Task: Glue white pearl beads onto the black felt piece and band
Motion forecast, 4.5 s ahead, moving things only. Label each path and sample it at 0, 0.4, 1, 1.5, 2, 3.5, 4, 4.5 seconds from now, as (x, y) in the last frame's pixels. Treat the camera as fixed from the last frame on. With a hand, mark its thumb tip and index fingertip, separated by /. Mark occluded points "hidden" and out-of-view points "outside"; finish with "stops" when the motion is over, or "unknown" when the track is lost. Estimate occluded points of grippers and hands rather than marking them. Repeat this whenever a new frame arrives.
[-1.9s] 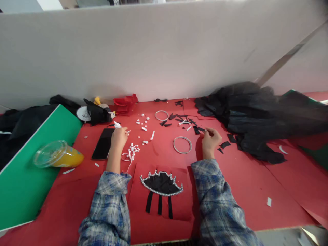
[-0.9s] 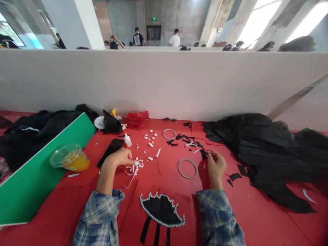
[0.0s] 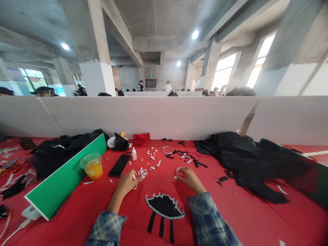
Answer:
thin white tape roll: (181, 173) (183, 172) (168, 165) (170, 169) (170, 178) (167, 179) (167, 179) (162, 166)
curled white tape backing strip: (135, 178) (123, 163) (110, 161) stops
left hand: (140, 175)/(136, 177) (124, 166)/(126, 163) (172, 169)/(172, 158) (171, 176)/(175, 169) (165, 175)/(171, 168) (162, 172)/(163, 169) (152, 201)/(150, 204) (141, 162)/(143, 162)
right hand: (178, 174)/(179, 173) (185, 178)/(181, 177) (168, 173)/(168, 174) (170, 174)/(168, 171) (171, 174)/(169, 176) (172, 176)/(167, 178) (173, 172)/(168, 170) (157, 176)/(163, 158)

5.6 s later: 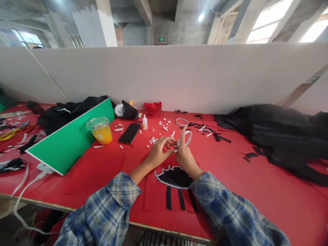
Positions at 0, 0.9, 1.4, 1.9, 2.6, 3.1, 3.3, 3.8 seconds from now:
thin white tape roll: (186, 139) (181, 147) (178, 144) (180, 146) (178, 145) (183, 144) (185, 145) (188, 143)
left hand: (176, 149)/(176, 143) (170, 147)/(172, 145) (168, 144)/(169, 142) (170, 141)/(167, 144) (163, 138)/(161, 137) (168, 145)/(169, 141) (153, 133)/(156, 134) (164, 144)/(169, 141)
right hand: (174, 151)/(180, 129) (168, 150)/(184, 132) (170, 147)/(187, 135) (171, 148)/(176, 130) (171, 145)/(175, 146) (172, 144)/(175, 147) (174, 142)/(176, 144) (177, 140)/(179, 140)

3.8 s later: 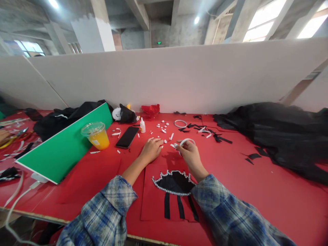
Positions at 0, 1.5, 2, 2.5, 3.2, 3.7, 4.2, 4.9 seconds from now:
left hand: (163, 147)/(167, 144) (166, 148)/(168, 145) (166, 148)/(169, 149) (165, 149)/(171, 150) (163, 145)/(167, 144) (165, 145)/(169, 145) (167, 147)/(169, 147) (170, 151)/(171, 143)
right hand: (175, 144)/(178, 143) (170, 148)/(171, 145) (170, 147)/(172, 144) (170, 147)/(171, 144) (171, 147)/(172, 144) (171, 146)/(173, 144) (172, 147)/(173, 143) (172, 146)/(172, 140)

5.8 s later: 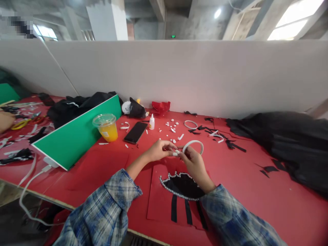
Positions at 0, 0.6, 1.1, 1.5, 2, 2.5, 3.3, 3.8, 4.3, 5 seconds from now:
thin white tape roll: (193, 150) (196, 154) (199, 155) (199, 155) (199, 155) (198, 156) (203, 156) stops
left hand: (177, 154)/(177, 151) (163, 134)/(165, 135) (165, 148)/(165, 145) (164, 146)/(163, 145) (164, 146)/(163, 144) (164, 142)/(164, 143) (170, 153)/(174, 154) (169, 152)/(171, 155) (167, 151)/(170, 152) (167, 150)/(169, 151)
right hand: (178, 150)/(176, 150) (177, 151)/(178, 155) (182, 151)/(181, 154) (182, 151)/(181, 154) (182, 151)/(181, 154) (181, 151)/(180, 154) (185, 150)/(182, 146) (184, 150)/(182, 147) (184, 150)/(181, 148) (184, 150)/(180, 149)

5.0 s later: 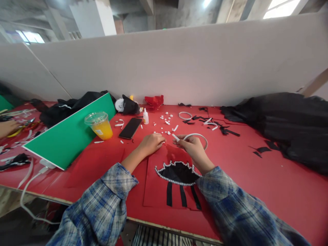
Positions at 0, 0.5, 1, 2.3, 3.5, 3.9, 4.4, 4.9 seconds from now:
white pearl bead: hidden (165, 143) (160, 141) (162, 135) (170, 141) (169, 143) hidden hidden
left hand: (162, 142)/(164, 143) (165, 143)/(163, 143) (161, 140)/(162, 142) (162, 135)/(164, 135) (171, 141)/(170, 141) (169, 142)/(168, 144) (171, 143)/(172, 137) (170, 139)/(168, 141)

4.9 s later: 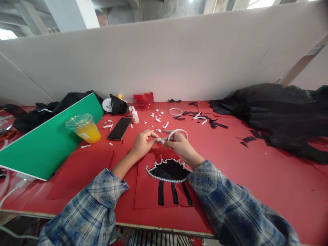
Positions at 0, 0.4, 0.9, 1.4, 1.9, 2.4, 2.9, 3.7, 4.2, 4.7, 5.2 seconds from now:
left hand: (160, 137)/(158, 140) (157, 134)/(158, 134) (143, 131)/(144, 128) (146, 141)/(146, 141) (144, 139)/(144, 138) (141, 136)/(145, 136) (138, 134)/(141, 134) (139, 132)/(141, 136) (145, 132)/(145, 133) (146, 130)/(145, 131) (143, 129)/(143, 133)

